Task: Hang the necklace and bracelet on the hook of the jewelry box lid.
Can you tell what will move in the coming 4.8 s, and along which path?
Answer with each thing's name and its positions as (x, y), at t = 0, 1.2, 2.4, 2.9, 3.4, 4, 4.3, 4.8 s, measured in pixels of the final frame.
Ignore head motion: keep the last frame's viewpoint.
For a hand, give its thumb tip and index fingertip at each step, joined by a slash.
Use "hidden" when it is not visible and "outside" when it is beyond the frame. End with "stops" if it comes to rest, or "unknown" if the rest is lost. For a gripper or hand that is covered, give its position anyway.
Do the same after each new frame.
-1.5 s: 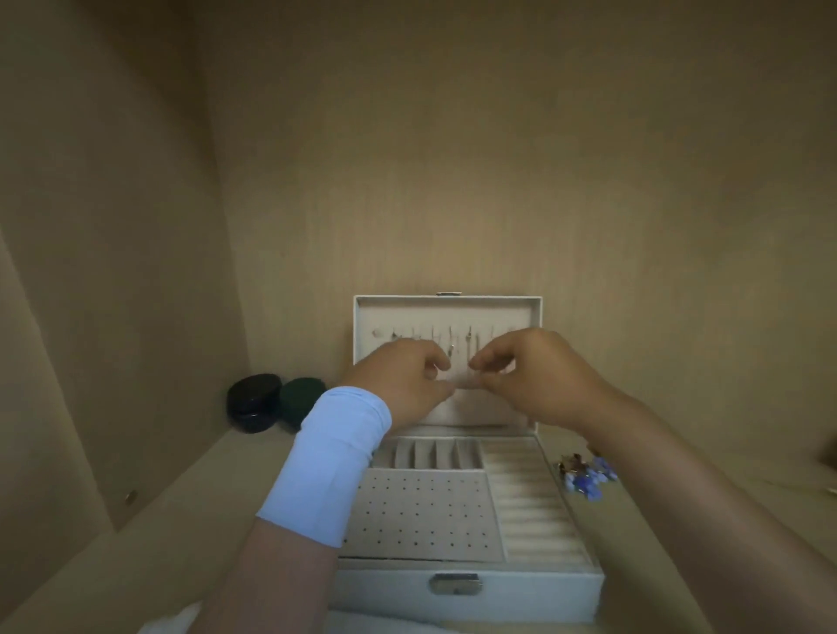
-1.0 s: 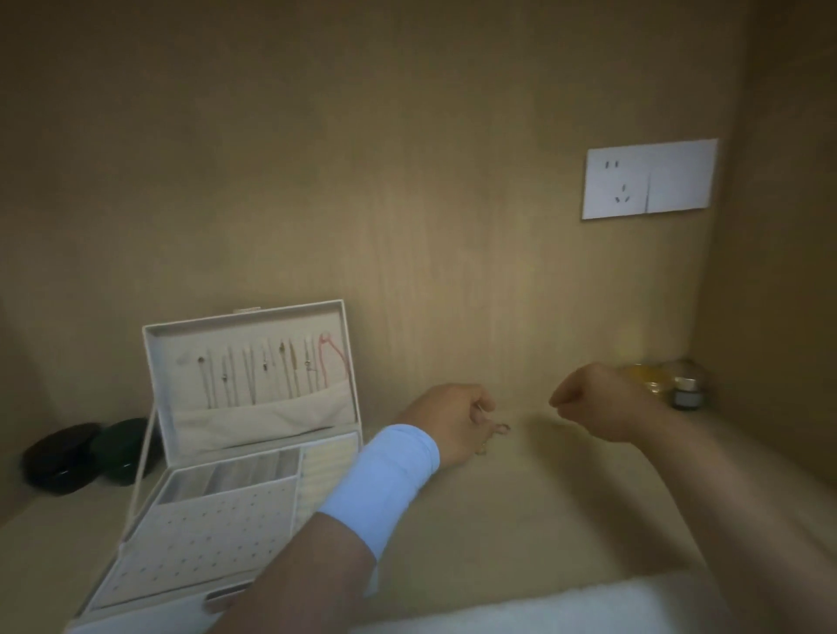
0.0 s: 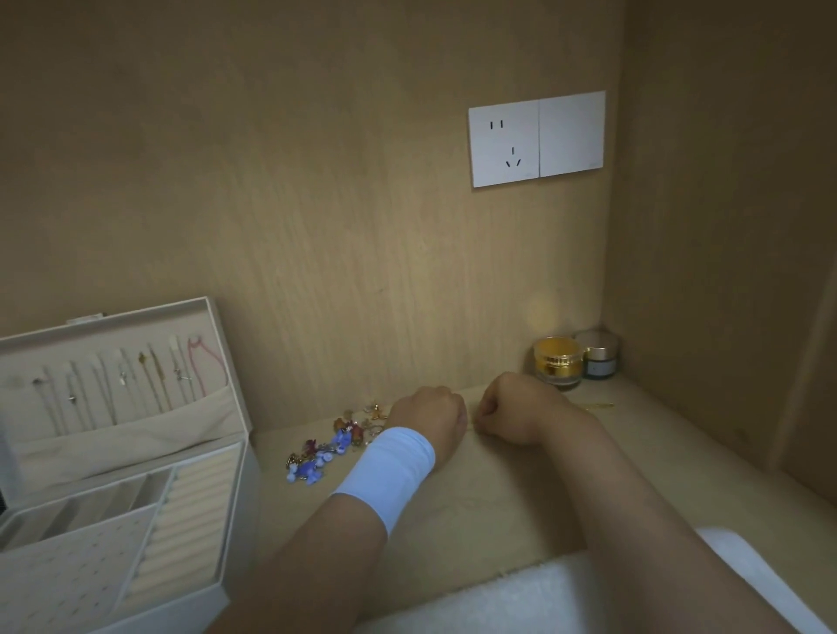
gold pendant necklace: (471, 416) (93, 435) outside outside outside outside outside outside
left hand: (459, 408)/(456, 413) (144, 393)/(167, 392) outside outside/(6, 449) outside outside/(36, 382) outside outside
right hand: (480, 420)/(485, 430) (187, 360)/(176, 385) (68, 380)/(90, 403) (9, 368)/(25, 384) (5, 403)/(40, 433) (3, 335)/(6, 307) (10, 341)/outside outside

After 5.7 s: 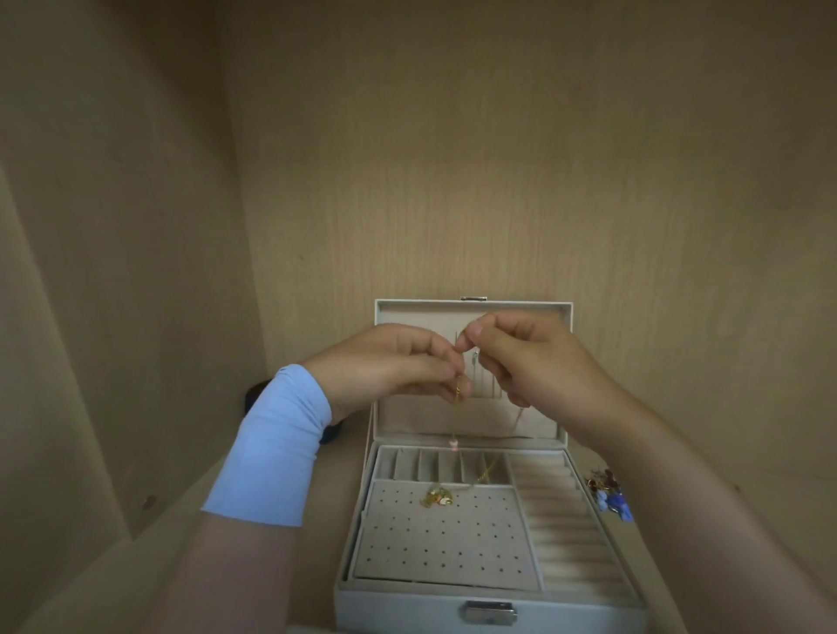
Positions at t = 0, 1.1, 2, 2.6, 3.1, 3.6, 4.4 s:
gold pendant necklace: (458, 412) (401, 382) (424, 407) (421, 415) (408, 371) (397, 359) (413, 360)
left hand: (457, 379)/(463, 381) (372, 343)/(367, 372) (427, 392)/(434, 387) (428, 370)/(431, 374) (380, 393)/(393, 377) (394, 396)/(395, 386) (412, 406)/(409, 377)
right hand: (473, 323)/(459, 351) (409, 325)/(407, 330) (425, 356)/(418, 368) (397, 403)/(420, 426) (420, 343)/(424, 368) (404, 326)/(406, 344) (440, 395)/(434, 404)

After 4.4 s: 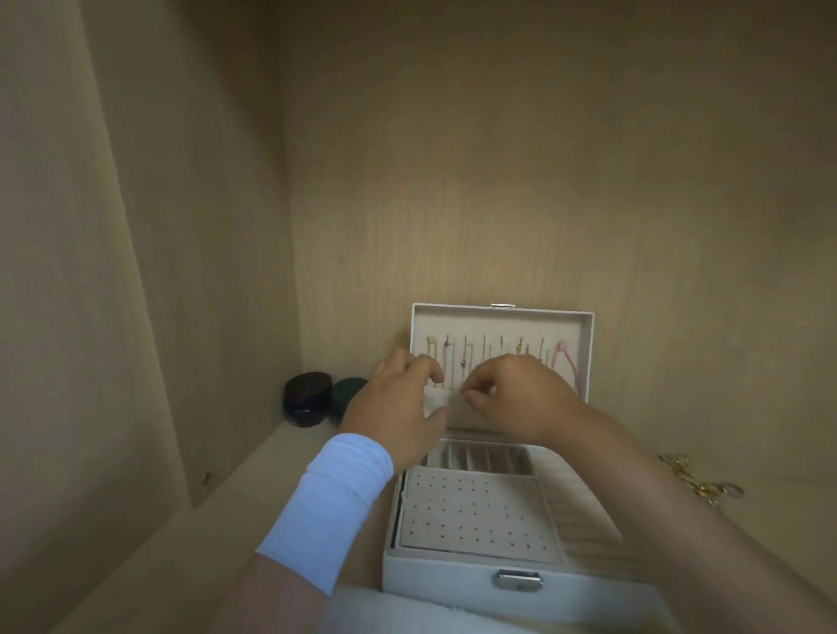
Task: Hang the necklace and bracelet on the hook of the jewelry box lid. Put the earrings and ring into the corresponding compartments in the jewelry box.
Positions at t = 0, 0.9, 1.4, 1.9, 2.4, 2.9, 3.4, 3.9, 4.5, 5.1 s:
white jewelry box: (507, 460) (507, 460) (507, 460) (507, 460) (507, 460) (507, 460) (503, 463) (548, 454) (539, 452) (539, 452)
pile of colorful earrings and rings: (696, 482) (718, 483) (712, 482) (759, 545) stops
small silver stud earring: hidden hidden hidden hidden hidden hidden hidden (669, 437) (638, 428) (614, 435)
left hand: (447, 401)/(443, 375) (695, 503)/(668, 469) (686, 502)/(654, 456) (665, 466)/(660, 448) (668, 468)/(676, 473) (647, 467)/(643, 438) (665, 553)/(621, 452) (697, 522)/(658, 434) (642, 431)/(650, 429) (614, 446)/(628, 431)
right hand: (471, 392)/(464, 401) (711, 492)/(699, 466) (688, 490)/(669, 472) (738, 484)/(694, 457) (683, 477)/(676, 480) (640, 493)/(626, 469) (604, 471)/(591, 463) (672, 439)/(664, 434) (675, 448)/(659, 431) (663, 460)/(651, 450)

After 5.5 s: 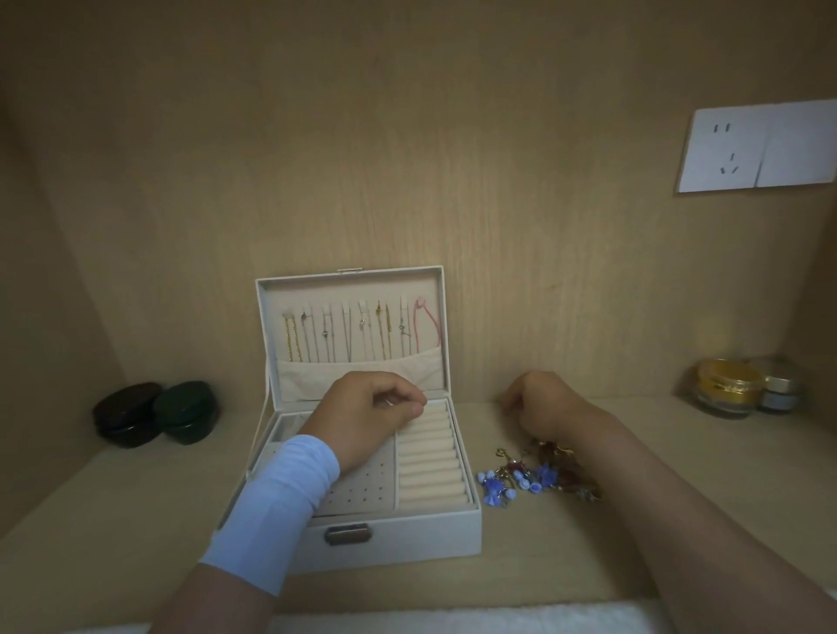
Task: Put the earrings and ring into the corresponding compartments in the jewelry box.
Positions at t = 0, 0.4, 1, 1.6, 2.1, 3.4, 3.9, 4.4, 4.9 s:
small silver stud earring: (422, 404) (441, 404) (422, 395) (308, 439) (288, 425) (330, 450) (327, 398) (347, 427) (343, 446)
small silver stud earring: hidden (501, 428) (480, 401) (354, 437) (344, 442) (359, 437) (348, 450) stops
left hand: (420, 406)/(427, 402) (442, 405)/(448, 407) (418, 395)/(425, 398) (311, 435)/(317, 436) (290, 423)/(297, 423) (334, 449)/(343, 445) (331, 400)/(329, 393) (341, 420)/(341, 401) (332, 445)/(342, 444)
right hand: (522, 408)/(503, 403) (542, 405)/(516, 399) (483, 401)/(479, 406) (353, 433)/(344, 435) (357, 439)/(359, 455) (353, 443)/(348, 440) (337, 393)/(333, 391) (353, 426)/(352, 428) (351, 448)/(353, 447)

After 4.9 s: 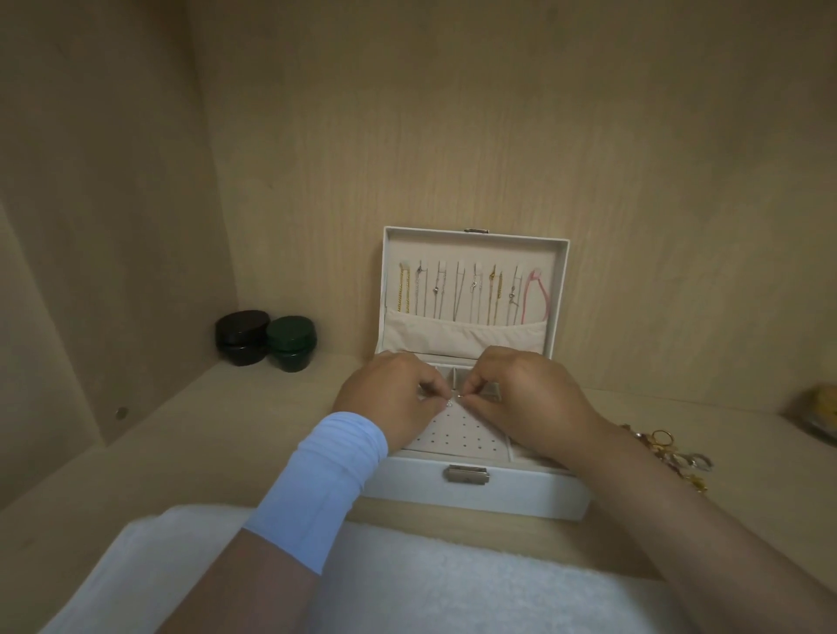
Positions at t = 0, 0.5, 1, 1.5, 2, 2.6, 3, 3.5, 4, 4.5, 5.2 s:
ornate gold ring: hidden hidden (668, 440) (673, 415) (622, 369) (541, 392) (530, 396) stops
silver studded ring: (700, 461) (700, 461) (700, 461) (700, 461) (700, 461) (700, 461) (700, 461) (700, 461) (700, 461) (693, 445) (590, 376)
left hand: (447, 393)/(456, 394) (450, 396)/(458, 393) (625, 382)/(631, 380) (666, 407)/(667, 395) (618, 371)/(621, 365) (545, 378)/(541, 378) (530, 392)/(537, 387) (530, 404)/(537, 404) (641, 385)/(645, 386) (680, 420)/(697, 422) (579, 375)/(585, 368)
right hand: (462, 399)/(464, 399) (488, 385)/(479, 393) (666, 411)/(648, 406) (677, 415)/(679, 426) (631, 360)/(615, 365) (547, 394)/(540, 390) (533, 391)/(528, 389) (555, 409)/(531, 405) (704, 446)/(688, 433) (703, 452)/(692, 442) (606, 370)/(595, 363)

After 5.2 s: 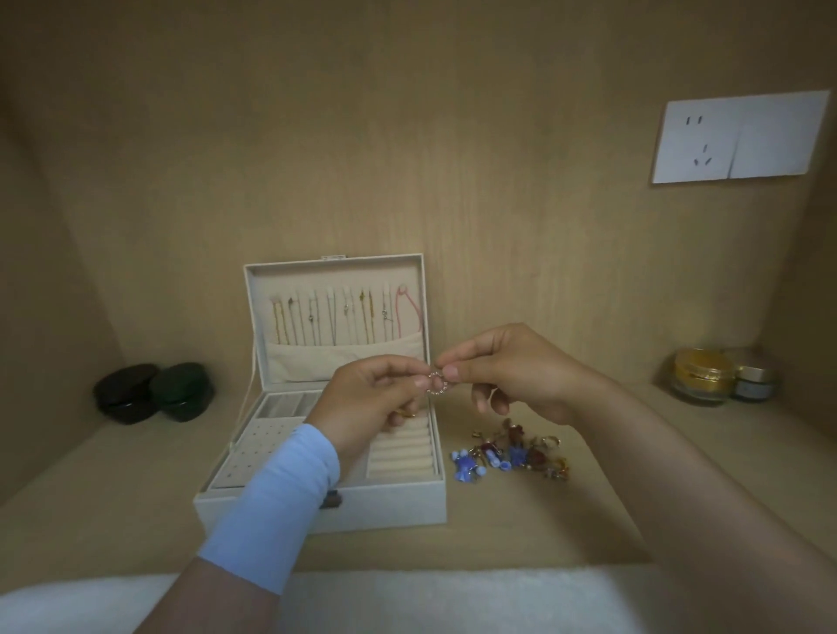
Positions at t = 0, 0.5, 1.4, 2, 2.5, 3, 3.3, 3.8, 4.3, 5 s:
silver studded ring: (437, 382) (409, 391) (399, 393) (397, 434) (393, 443) (404, 443) (404, 443) (404, 443) (404, 443) hidden
thin gold ring: hidden hidden hidden hidden hidden (551, 443) (551, 443) (546, 433) (454, 387) (396, 440)
left hand: (426, 383)/(430, 375) (390, 374)/(402, 378) (398, 387)/(400, 387) (397, 438)/(400, 427) (389, 438)/(400, 434) (415, 413)/(415, 417) (511, 408)/(517, 409) (536, 422)/(545, 421) (455, 393)/(450, 385) (398, 448)/(394, 432)
right hand: (445, 375)/(435, 369) (417, 391)/(409, 383) (395, 411)/(402, 402) (399, 435)/(398, 431) (399, 441)/(397, 437) (460, 386)/(455, 386) (558, 439)/(545, 431) (555, 432)/(544, 427) (452, 380)/(448, 376) (398, 444)/(395, 435)

